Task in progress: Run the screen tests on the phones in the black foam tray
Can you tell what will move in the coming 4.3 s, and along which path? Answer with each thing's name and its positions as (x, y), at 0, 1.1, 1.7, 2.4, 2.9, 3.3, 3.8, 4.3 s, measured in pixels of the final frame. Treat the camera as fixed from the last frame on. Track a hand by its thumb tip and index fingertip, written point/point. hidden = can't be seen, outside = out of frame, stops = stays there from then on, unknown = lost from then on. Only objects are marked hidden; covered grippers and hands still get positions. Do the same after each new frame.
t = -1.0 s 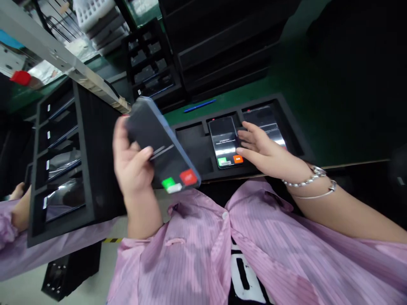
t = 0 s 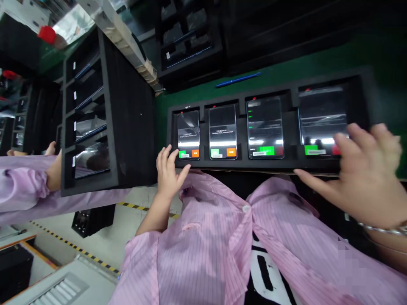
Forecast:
left hand: (190, 165)/(179, 149) (221, 153)/(213, 135) (196, 150)/(182, 130) (189, 133)/(180, 116) (208, 80)/(203, 80) (232, 80)/(227, 76) (201, 157)/(198, 142) (214, 158)/(208, 144)
right hand: (296, 173)/(330, 129) (254, 165)/(258, 140) (279, 167)/(291, 136) (324, 82)/(330, 62) (266, 69)/(275, 77) (256, 75)/(253, 75) (338, 155)/(325, 147) (284, 162)/(279, 149)

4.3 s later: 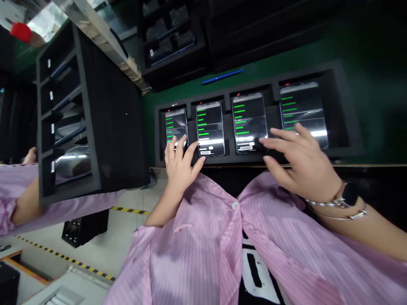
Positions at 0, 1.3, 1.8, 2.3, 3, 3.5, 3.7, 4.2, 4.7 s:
black foam tray with four phones: (249, 122) (248, 125) (280, 94) (243, 120) stops
smartphone with blue edges: (211, 129) (210, 129) (205, 115) (208, 126) stops
smartphone with blue edges: (250, 123) (249, 125) (259, 99) (246, 120) stops
left hand: (203, 157)/(197, 143) (161, 156)/(156, 147) (156, 153)/(148, 141) (172, 159)/(168, 150) (202, 160)/(194, 143) (206, 144)/(199, 129) (208, 147)/(198, 128) (208, 143)/(197, 124) (209, 145)/(199, 128)

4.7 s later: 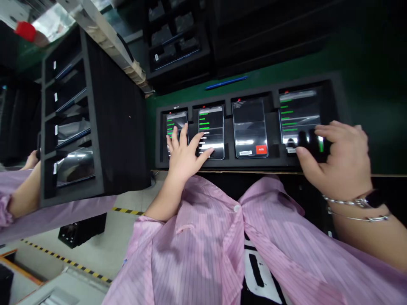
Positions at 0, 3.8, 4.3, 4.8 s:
left hand: (212, 150)/(202, 132) (235, 163)/(241, 142) unknown

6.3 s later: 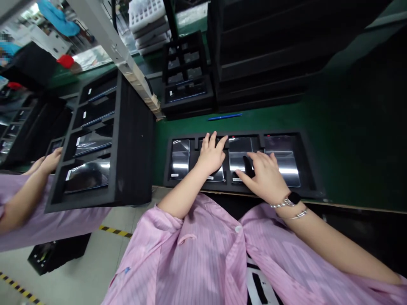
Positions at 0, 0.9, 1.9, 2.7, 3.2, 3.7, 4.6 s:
left hand: (219, 152)/(225, 137) (206, 184)/(202, 170) (207, 168)/(201, 149) (212, 174)/(206, 160) (213, 171)/(205, 155) (206, 167)/(195, 149) (216, 179)/(209, 162)
right hand: (237, 170)/(245, 154) (258, 185)/(258, 174) (277, 166)/(278, 151) (245, 182)/(243, 168) (238, 179)/(241, 161) (250, 173)/(258, 154) (251, 183)/(256, 165)

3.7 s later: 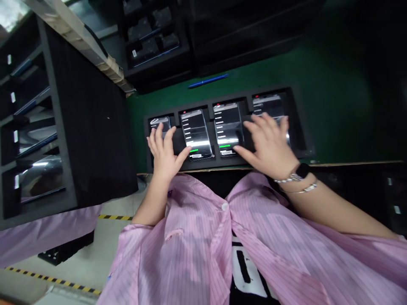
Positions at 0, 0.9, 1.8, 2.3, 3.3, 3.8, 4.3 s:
blue pen: (208, 81) (208, 81) (208, 81) (208, 81) (193, 63) (188, 114) (252, 189)
left hand: (190, 146)/(174, 128) (202, 158)/(191, 141) (209, 157)/(202, 144) (207, 156)/(203, 143) unknown
right hand: (236, 146)/(244, 123) (238, 156)/(242, 136) (231, 157)/(242, 132) (280, 148)/(295, 123) (208, 64)/(214, 52) (207, 113)/(203, 105) (226, 208)/(245, 195)

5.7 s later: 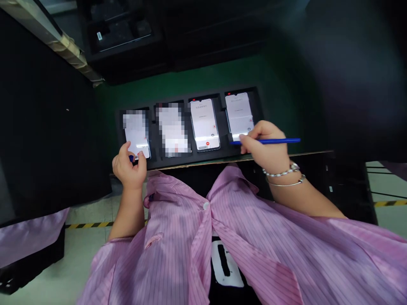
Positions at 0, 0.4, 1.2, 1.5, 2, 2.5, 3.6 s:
blue pen: (266, 141) (235, 144) (199, 151) (191, 154) (161, 156) (173, 170) (177, 68)
blue pen cap: (133, 158) (135, 162) (138, 162) (125, 171) (121, 176) (120, 191) hidden
left hand: (140, 154)/(128, 144) (142, 156)/(132, 146) (145, 159)/(136, 148) (131, 174)/(120, 155) (122, 178)/(118, 160) (109, 203)/(119, 162) (152, 79)/(147, 61)
right hand: (240, 136)/(253, 141) (219, 142)/(228, 146) (186, 151)/(193, 153) (165, 154)/(177, 158) (144, 161)/(149, 161) (131, 182)/(149, 180) (232, 122)/(232, 117)

